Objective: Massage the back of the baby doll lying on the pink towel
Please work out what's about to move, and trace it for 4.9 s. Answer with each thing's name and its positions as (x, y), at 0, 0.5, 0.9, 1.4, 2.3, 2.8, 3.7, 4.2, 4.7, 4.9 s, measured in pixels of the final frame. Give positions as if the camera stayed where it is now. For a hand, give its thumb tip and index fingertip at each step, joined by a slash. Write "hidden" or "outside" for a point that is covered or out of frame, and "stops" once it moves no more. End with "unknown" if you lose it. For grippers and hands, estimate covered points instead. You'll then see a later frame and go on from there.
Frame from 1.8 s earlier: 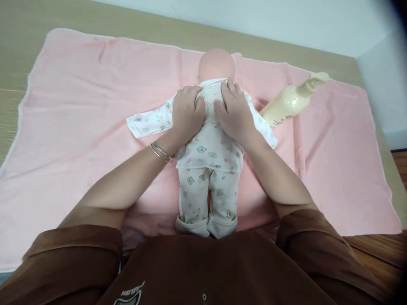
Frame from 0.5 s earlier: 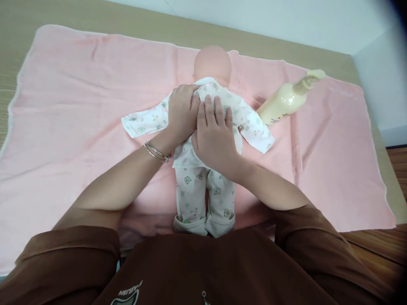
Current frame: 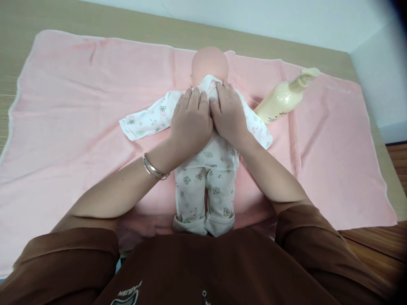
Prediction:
left hand: (212, 111)/(209, 95) (211, 99)/(203, 91) (205, 89)/(201, 102) (207, 96)/(203, 102) (202, 92)/(202, 95) (205, 96)/(201, 89) (207, 104)/(206, 90) (199, 93)/(204, 93) (196, 96)/(203, 100) (195, 95)/(201, 98)
right hand: (215, 98)/(214, 83) (209, 103)/(218, 87) (203, 117)/(210, 94) (207, 111)/(217, 90) (209, 105)/(213, 102) (210, 98)/(219, 100) (218, 94)/(218, 99) (210, 112)/(211, 96) (206, 112)/(212, 96) (208, 109)/(213, 95)

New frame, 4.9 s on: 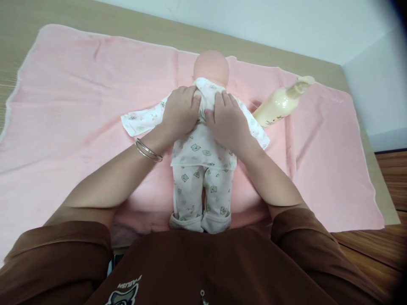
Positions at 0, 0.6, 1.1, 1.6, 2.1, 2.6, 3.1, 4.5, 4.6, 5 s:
left hand: (197, 95)/(202, 99) (195, 100)/(199, 95) (200, 94)/(202, 102) (207, 107)/(208, 95) (201, 108)/(202, 93) (203, 96)/(202, 101) (204, 98)/(200, 92) (204, 115)/(210, 95) (197, 112)/(205, 103) (205, 98)/(206, 97)
right hand: (209, 109)/(214, 96) (210, 108)/(214, 97) (208, 115)/(217, 97) (214, 100)/(219, 100) (216, 96)/(219, 103) (208, 108)/(217, 99) (207, 98)/(217, 102) (212, 99)/(220, 100) (212, 101)/(219, 100) (217, 106)/(212, 102)

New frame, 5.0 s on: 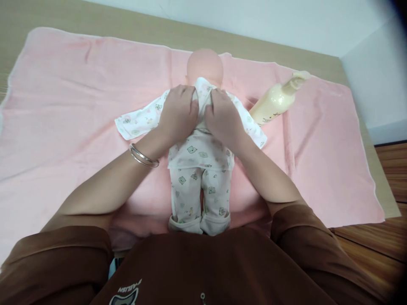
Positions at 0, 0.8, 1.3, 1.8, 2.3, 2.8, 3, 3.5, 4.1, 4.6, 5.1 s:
left hand: (200, 98)/(200, 96) (201, 111)/(199, 94) (200, 104)/(196, 92) unknown
right hand: (212, 105)/(207, 101) (210, 102)/(213, 98) (206, 107)/(210, 99) (202, 110)/(210, 100) (207, 102)/(213, 102) (205, 102)/(212, 107) (204, 102)/(212, 104) (204, 101)/(212, 101) (206, 99)/(215, 100) (212, 103)/(207, 106) (206, 109)/(210, 101)

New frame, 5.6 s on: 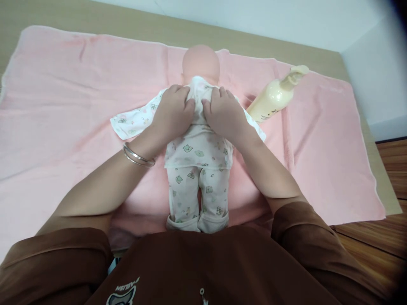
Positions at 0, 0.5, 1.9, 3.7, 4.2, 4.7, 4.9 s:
left hand: (199, 98)/(195, 106) (201, 104)/(197, 105) (198, 94)/(190, 98) unknown
right hand: (203, 97)/(210, 96) (207, 94)/(208, 107) (201, 97)/(210, 99) (205, 100)/(210, 99) (199, 109)/(208, 94) (207, 97)/(215, 93) (201, 110)/(214, 94)

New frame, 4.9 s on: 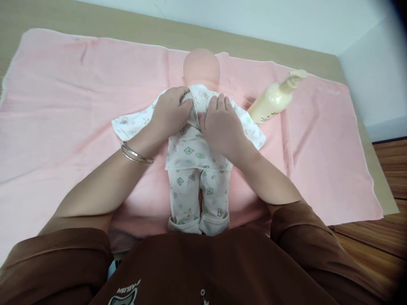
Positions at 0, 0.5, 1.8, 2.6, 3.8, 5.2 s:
left hand: (188, 102)/(191, 107) (195, 114)/(199, 109) (193, 102)/(191, 93) (194, 102)/(193, 95) (193, 101)/(194, 90) (185, 102)/(189, 109)
right hand: (201, 112)/(214, 97) (209, 95)/(216, 93) (201, 102)/(211, 100) (201, 101)/(211, 98) (200, 99)/(210, 98) (201, 110)/(211, 93)

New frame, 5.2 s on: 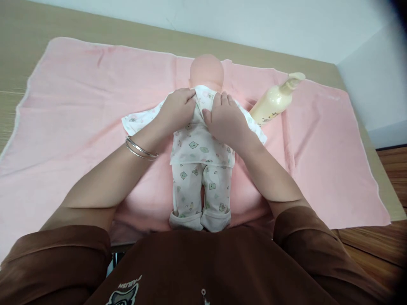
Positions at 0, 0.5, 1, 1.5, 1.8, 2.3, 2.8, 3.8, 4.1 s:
left hand: (191, 102)/(194, 108) (204, 107)/(205, 103) (208, 111)/(205, 96) (199, 101)/(199, 97) (205, 98)/(197, 94) (204, 97)/(194, 97) (204, 109)/(198, 92) (201, 96)/(198, 105) (204, 102)/(202, 105)
right hand: (205, 109)/(215, 95) (212, 99)/(215, 99) (212, 96)/(214, 105) (207, 107)/(211, 107) (207, 102)/(214, 104) (205, 101)/(214, 103) (209, 102)/(215, 102) (204, 106)/(208, 106) (205, 98)/(212, 107)

